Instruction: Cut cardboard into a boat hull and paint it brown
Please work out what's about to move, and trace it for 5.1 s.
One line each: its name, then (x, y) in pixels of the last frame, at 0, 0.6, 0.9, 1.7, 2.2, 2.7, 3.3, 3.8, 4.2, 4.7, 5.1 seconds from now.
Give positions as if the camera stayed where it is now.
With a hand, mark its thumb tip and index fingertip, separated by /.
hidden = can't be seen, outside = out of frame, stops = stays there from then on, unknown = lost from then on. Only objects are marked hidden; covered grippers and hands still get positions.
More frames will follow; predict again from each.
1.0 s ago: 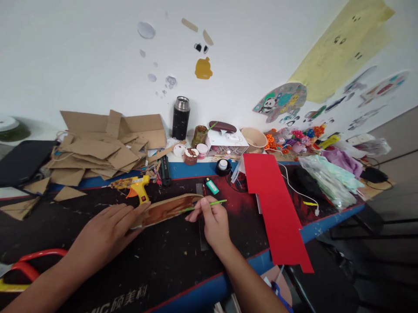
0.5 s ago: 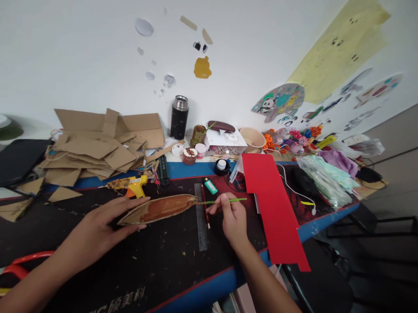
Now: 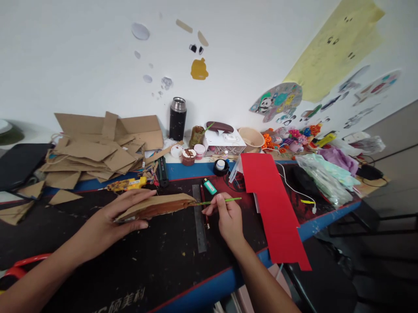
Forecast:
brown cardboard boat hull: (157, 207) (143, 201) (123, 197) (122, 197) (119, 197) (121, 198) (123, 197) (125, 197) stops
green paintbrush: (216, 202) (205, 204) (190, 203) (188, 200) (187, 202) (189, 201) (190, 203) (189, 206) (193, 208) (177, 198) (189, 203)
left hand: (148, 220)/(154, 193) (133, 202)/(133, 203) (108, 194)/(116, 190) (103, 195)/(121, 179) (100, 193)/(119, 175) (99, 191)/(114, 177) (102, 189)/(110, 179) (108, 186)/(110, 180) stops
right hand: (220, 193)/(212, 204) (209, 193)/(201, 205) (195, 191)/(188, 205) (191, 191)/(184, 205) (190, 193)/(183, 207) (192, 193)/(184, 208) (193, 195)/(183, 211) (192, 200)/(182, 218) (196, 201)/(187, 218) (178, 192)/(169, 210) (191, 195)/(183, 212)

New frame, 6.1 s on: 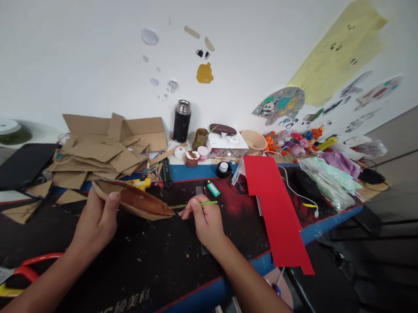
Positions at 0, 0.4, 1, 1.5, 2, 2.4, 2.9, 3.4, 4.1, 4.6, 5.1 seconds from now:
brown cardboard boat hull: (133, 200) (132, 200) (134, 199) (143, 206) (144, 212) (143, 211) (135, 207) (126, 203) (127, 205) (130, 204) (134, 206)
green paintbrush: (191, 205) (186, 206) (187, 204) (189, 204) (179, 196) (183, 200) (191, 209) (198, 216) (196, 215) (194, 217) (192, 213)
left hand: (118, 189)/(116, 182) (117, 190)/(116, 184) (118, 192)/(120, 180) (128, 191)/(135, 179) stops
right hand: (193, 198)/(185, 213) (187, 200)/(177, 220) (188, 198)/(177, 217) (193, 196)/(184, 210) (184, 187)/(174, 202) (187, 191)/(178, 206) (196, 199)/(187, 214) (206, 205)/(198, 219) (204, 204)/(196, 218) (201, 205)/(194, 220) (199, 201)/(191, 215)

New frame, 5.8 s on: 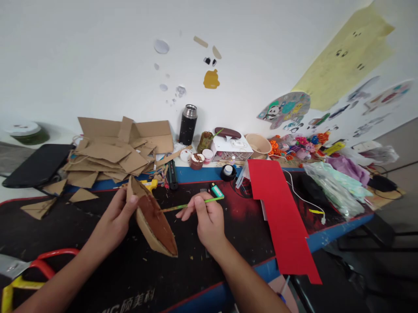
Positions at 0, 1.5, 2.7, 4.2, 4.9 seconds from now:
brown cardboard boat hull: (152, 219) (156, 235) (158, 239) (158, 248) (157, 245)
green paintbrush: (191, 204) (191, 199) (194, 195) (190, 189) (190, 188)
left hand: (140, 191)/(144, 186) (148, 195)/(155, 195) (147, 198)/(155, 193) (153, 199)/(162, 196) (150, 196)/(160, 193)
right hand: (198, 195)/(188, 208) (203, 187)/(193, 199) (205, 182)/(195, 194) (203, 178)/(192, 189) (204, 178)/(192, 189)

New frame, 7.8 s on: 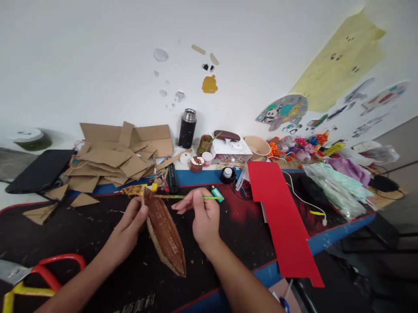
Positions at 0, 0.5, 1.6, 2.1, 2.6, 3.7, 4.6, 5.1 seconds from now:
brown cardboard boat hull: (164, 232) (166, 236) hidden (160, 227) hidden (154, 209) (156, 206) (154, 205)
green paintbrush: (185, 197) (184, 194) (184, 194) (189, 200) (196, 200) (203, 212) (210, 211) (208, 212)
right hand: (198, 188)/(184, 202) (198, 186)/(184, 197) (200, 186)/(187, 197) (202, 191)/(190, 203) (209, 190)/(197, 200) (209, 200)/(200, 213) (216, 202)/(206, 215) (213, 203)/(203, 216)

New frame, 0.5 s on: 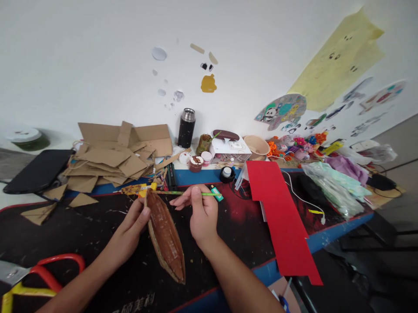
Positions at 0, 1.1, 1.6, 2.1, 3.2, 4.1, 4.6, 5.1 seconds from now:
brown cardboard boat hull: (165, 236) hidden (160, 227) hidden (154, 208) (155, 206) stops
green paintbrush: (183, 193) (183, 193) (188, 199) (195, 199) (202, 211) (210, 211) (207, 211) (202, 210)
right hand: (197, 185)/(183, 196) (199, 185)/(186, 196) (201, 190)/(189, 202) (208, 189)/(197, 200) (208, 199)/(199, 212) (215, 201)/(206, 214) (212, 202)/(202, 216) (207, 200)/(197, 215)

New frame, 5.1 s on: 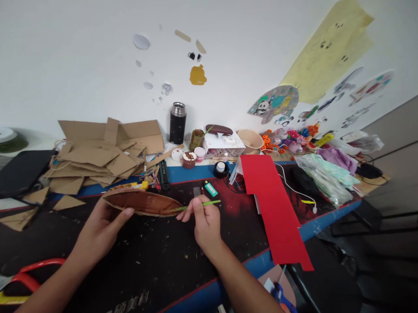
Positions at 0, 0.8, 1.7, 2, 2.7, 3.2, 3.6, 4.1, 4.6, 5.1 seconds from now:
green paintbrush: (195, 206) (208, 203) (195, 195) (183, 189) (191, 194) (194, 195) (198, 196) (197, 193) (200, 194) (202, 195)
right hand: (198, 196)/(189, 211) (215, 194)/(207, 205) (204, 185)/(194, 197) (191, 179)/(180, 193) (201, 185)/(190, 198) (204, 186)/(193, 199) (208, 188)/(198, 200) (209, 186)/(199, 197) (210, 186)/(201, 197) (213, 186)/(203, 197)

